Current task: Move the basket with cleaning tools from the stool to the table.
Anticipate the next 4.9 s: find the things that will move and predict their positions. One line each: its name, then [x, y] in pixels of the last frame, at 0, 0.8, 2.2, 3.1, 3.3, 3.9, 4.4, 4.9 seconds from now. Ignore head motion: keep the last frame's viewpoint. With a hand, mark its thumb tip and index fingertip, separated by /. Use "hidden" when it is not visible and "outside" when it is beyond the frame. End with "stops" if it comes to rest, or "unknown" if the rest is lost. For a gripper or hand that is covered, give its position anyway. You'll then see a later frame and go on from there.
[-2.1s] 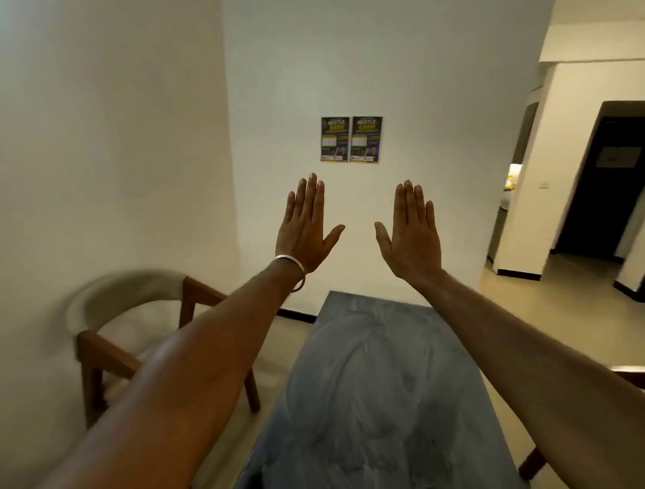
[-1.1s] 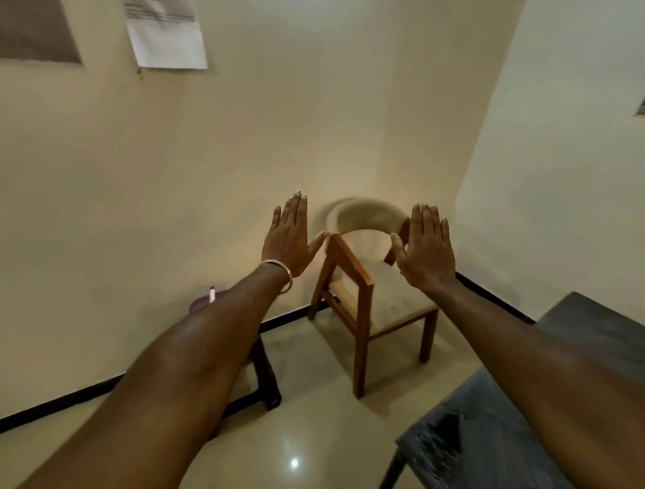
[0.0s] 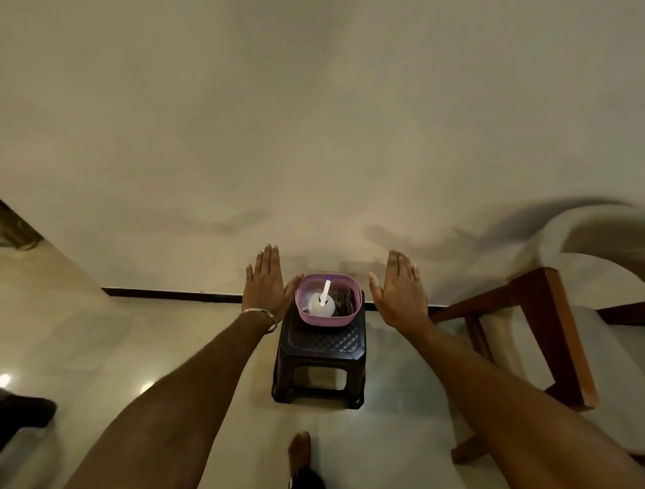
pink plastic basket: [329, 300] [327, 289] [374, 267] [545, 452] outside outside hidden hidden
white spray bottle with blue nozzle: [321, 301] [321, 301] [365, 269] [529, 448] outside outside hidden hidden
checkered cloth: [344, 301] [344, 301] [391, 283] [571, 486] outside outside hidden hidden
left hand: [299, 272]/[273, 246] [304, 282]/[288, 272] [341, 262]/[339, 253] [479, 389]/[483, 374] [553, 459]/[549, 455] outside unknown
right hand: [371, 273]/[395, 250] [350, 287]/[363, 276] [401, 281]/[418, 266] outside outside outside unknown

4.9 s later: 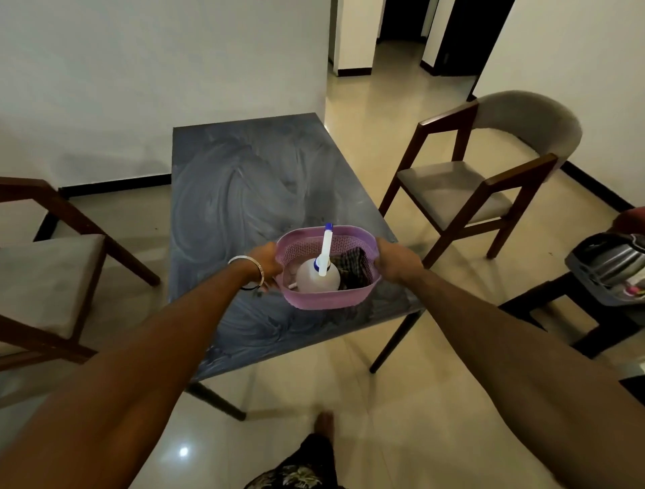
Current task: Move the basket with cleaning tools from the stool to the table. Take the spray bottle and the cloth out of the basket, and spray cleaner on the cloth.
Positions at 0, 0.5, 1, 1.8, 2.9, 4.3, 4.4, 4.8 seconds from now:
pink plastic basket: [328, 267] [339, 220] [340, 197] [349, 179] [255, 166] [216, 176] stops
white spray bottle with blue nozzle: [319, 271] [332, 226] [335, 205] [344, 189] [257, 177] [222, 180] stops
checkered cloth: [352, 267] [358, 222] [354, 197] [353, 175] [254, 157] [217, 169] stops
left hand: [291, 269]/[290, 265] [309, 227]/[307, 216] [317, 205]/[306, 193] [335, 196]/[325, 191] [259, 180]/[242, 186] [214, 187]/[195, 198] [217, 181]/[193, 189] [230, 164]/[207, 169]
right hand: [371, 259]/[372, 247] [371, 212]/[371, 201] [368, 182]/[361, 172] [359, 160]/[350, 157] [246, 149]/[234, 149] [204, 157]/[193, 157] [202, 153]/[190, 153] [212, 171]/[210, 173]

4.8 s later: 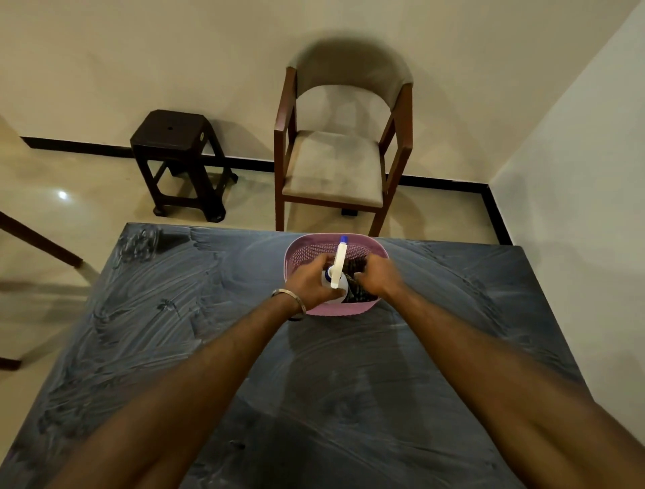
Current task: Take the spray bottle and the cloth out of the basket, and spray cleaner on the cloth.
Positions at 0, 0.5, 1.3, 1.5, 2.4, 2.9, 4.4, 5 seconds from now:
white spray bottle with blue nozzle: [334, 279] [329, 274] [314, 263] [314, 263] [359, 382] [362, 452] [320, 484] outside
checkered cloth: [357, 278] [353, 279] [347, 279] [346, 275] [429, 295] [429, 329] [430, 344] [432, 342]
left hand: [344, 291]/[337, 259] [340, 259]/[337, 255] [322, 235]/[317, 240] [323, 228]/[318, 236] [384, 329]/[380, 306] [402, 393]/[402, 375] [368, 417]/[369, 408] [381, 448]/[382, 449]
right hand: [357, 272]/[359, 271] [361, 270]/[363, 266] [351, 270]/[349, 267] [350, 258]/[348, 255] [437, 286]/[422, 279] [451, 316]/[423, 307] [456, 329]/[426, 322] [462, 326]/[428, 320]

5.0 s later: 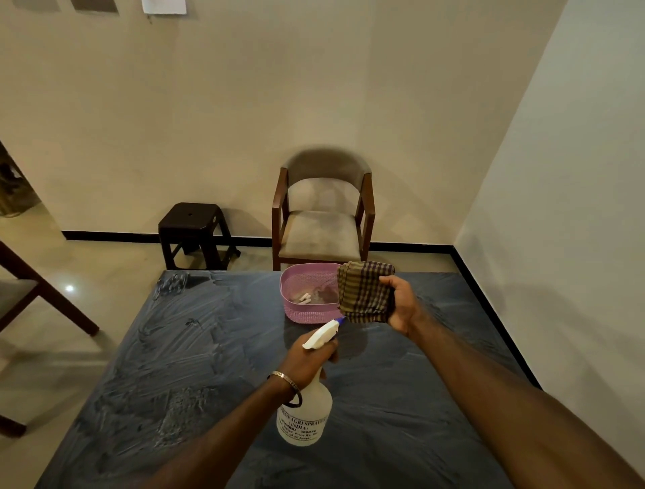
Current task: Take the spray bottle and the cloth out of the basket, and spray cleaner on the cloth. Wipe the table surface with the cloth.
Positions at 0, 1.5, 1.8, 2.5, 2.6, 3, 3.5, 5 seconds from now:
white spray bottle with blue nozzle: [305, 396] [300, 296] [304, 260] [321, 283] [319, 286] [314, 292] [315, 292] [309, 291]
checkered cloth: [365, 291] [350, 286] [357, 279] [360, 286] [359, 286] [353, 288] [353, 289] [242, 424]
left hand: [335, 340]/[337, 344] [307, 256]/[306, 254] [311, 224]/[310, 220] [328, 262]/[323, 256] [327, 265]/[321, 258] [324, 273]/[314, 264] [322, 286]/[311, 266] [152, 424]/[149, 404]
right hand: [381, 281]/[363, 282] [366, 278]/[352, 277] [372, 271]/[360, 271] [373, 279]/[363, 277] [371, 280]/[361, 277] [365, 282]/[354, 279] [362, 286]/[355, 282] [246, 430]/[241, 415]

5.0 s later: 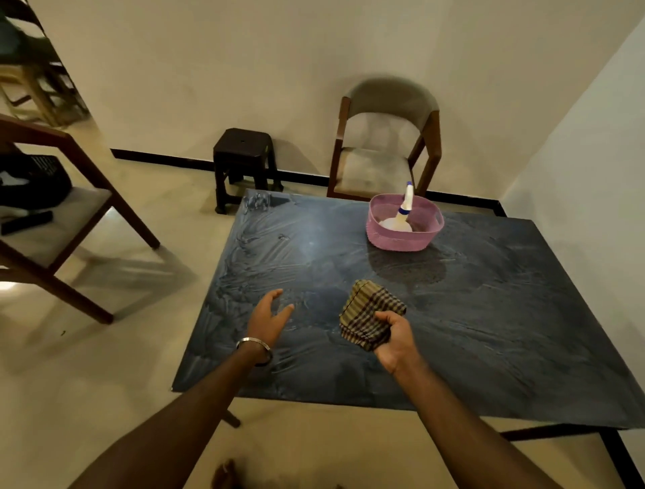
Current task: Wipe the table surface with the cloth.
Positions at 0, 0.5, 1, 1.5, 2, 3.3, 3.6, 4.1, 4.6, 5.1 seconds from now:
checkered cloth: [369, 315] [264, 310] [222, 318] [212, 365] [192, 338] [244, 296] [310, 266] [229, 293] [222, 276] [244, 225]
left hand: [292, 306]/[282, 292] [197, 291]/[202, 289] [183, 291]/[196, 293] [190, 292]/[201, 291] [181, 285]/[194, 284] [227, 245]/[231, 246] [225, 237]/[227, 239] [222, 230]/[226, 234] [214, 211]/[224, 222] [222, 201]/[229, 207]
right hand: [374, 319]/[365, 308] [265, 304]/[263, 301] [202, 347]/[213, 314] [193, 390]/[204, 357] [170, 356]/[182, 326] [225, 308]/[238, 283] [295, 273]/[309, 256] [217, 311]/[213, 290] [209, 290]/[204, 272] [228, 235]/[233, 220]

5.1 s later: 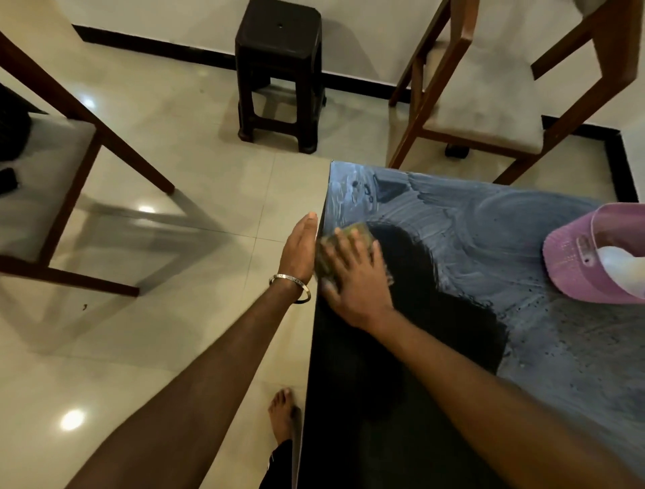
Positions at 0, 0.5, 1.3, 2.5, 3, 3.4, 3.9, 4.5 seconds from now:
checkered cloth: [350, 256] [379, 199] [326, 176] [503, 289] [552, 342] [501, 375] outside outside
left hand: [312, 215]/[318, 215] [311, 202]/[313, 199] [311, 183]/[320, 182] [366, 234]/[348, 218] [427, 319]/[412, 280] [478, 361]/[459, 318] [488, 396]/[473, 349] [505, 433]/[488, 381]
right hand: [325, 277]/[326, 240] [356, 207]/[367, 178] [307, 197]/[304, 176] [472, 295]/[501, 275] [530, 356]/[545, 325] [477, 407]/[482, 361] outside outside

